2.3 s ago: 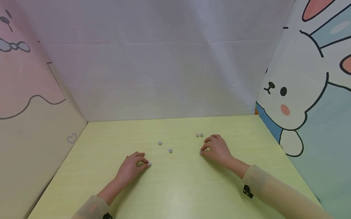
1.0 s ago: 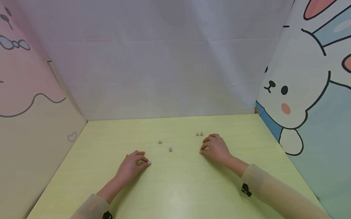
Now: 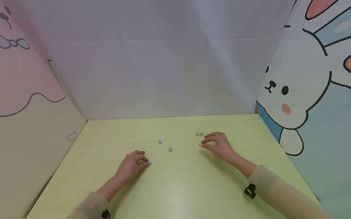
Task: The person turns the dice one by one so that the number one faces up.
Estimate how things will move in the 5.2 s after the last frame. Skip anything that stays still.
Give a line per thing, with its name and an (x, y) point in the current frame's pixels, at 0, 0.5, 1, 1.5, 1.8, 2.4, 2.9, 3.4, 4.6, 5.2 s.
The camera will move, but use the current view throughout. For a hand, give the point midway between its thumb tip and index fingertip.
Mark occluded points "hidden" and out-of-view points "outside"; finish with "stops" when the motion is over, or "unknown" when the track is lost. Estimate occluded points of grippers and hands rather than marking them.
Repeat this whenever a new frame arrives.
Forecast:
small white die: (201, 144) (200, 147) (199, 151) (200, 152) (201, 153) (201, 154) (201, 153) (201, 154) (211, 137) (210, 127)
right hand: (201, 145) (200, 147) (200, 151) (200, 153) (201, 153) (203, 154) (202, 153) (202, 154) (212, 138) (210, 128)

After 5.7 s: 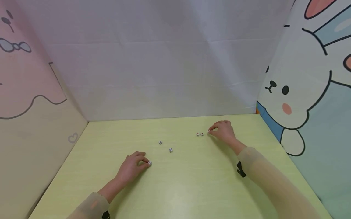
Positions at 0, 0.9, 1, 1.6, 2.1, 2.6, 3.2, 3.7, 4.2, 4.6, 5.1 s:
right hand: (208, 131) (207, 134) (207, 134) (209, 130) (208, 133) (207, 140) (205, 153) (198, 155) (183, 150) (175, 149) (171, 150)

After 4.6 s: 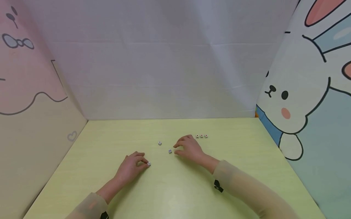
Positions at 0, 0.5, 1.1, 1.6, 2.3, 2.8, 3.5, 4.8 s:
small white die: (170, 151) (170, 152) (170, 151) (176, 146) (185, 138) (203, 145) (201, 159) (201, 160)

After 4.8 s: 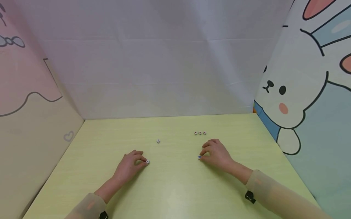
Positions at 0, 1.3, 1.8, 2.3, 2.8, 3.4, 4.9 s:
small white die: (200, 158) (199, 155) (198, 146) (197, 149) (195, 156) stops
right hand: (200, 158) (199, 156) (198, 147) (197, 149) (196, 157) (198, 159) (202, 153)

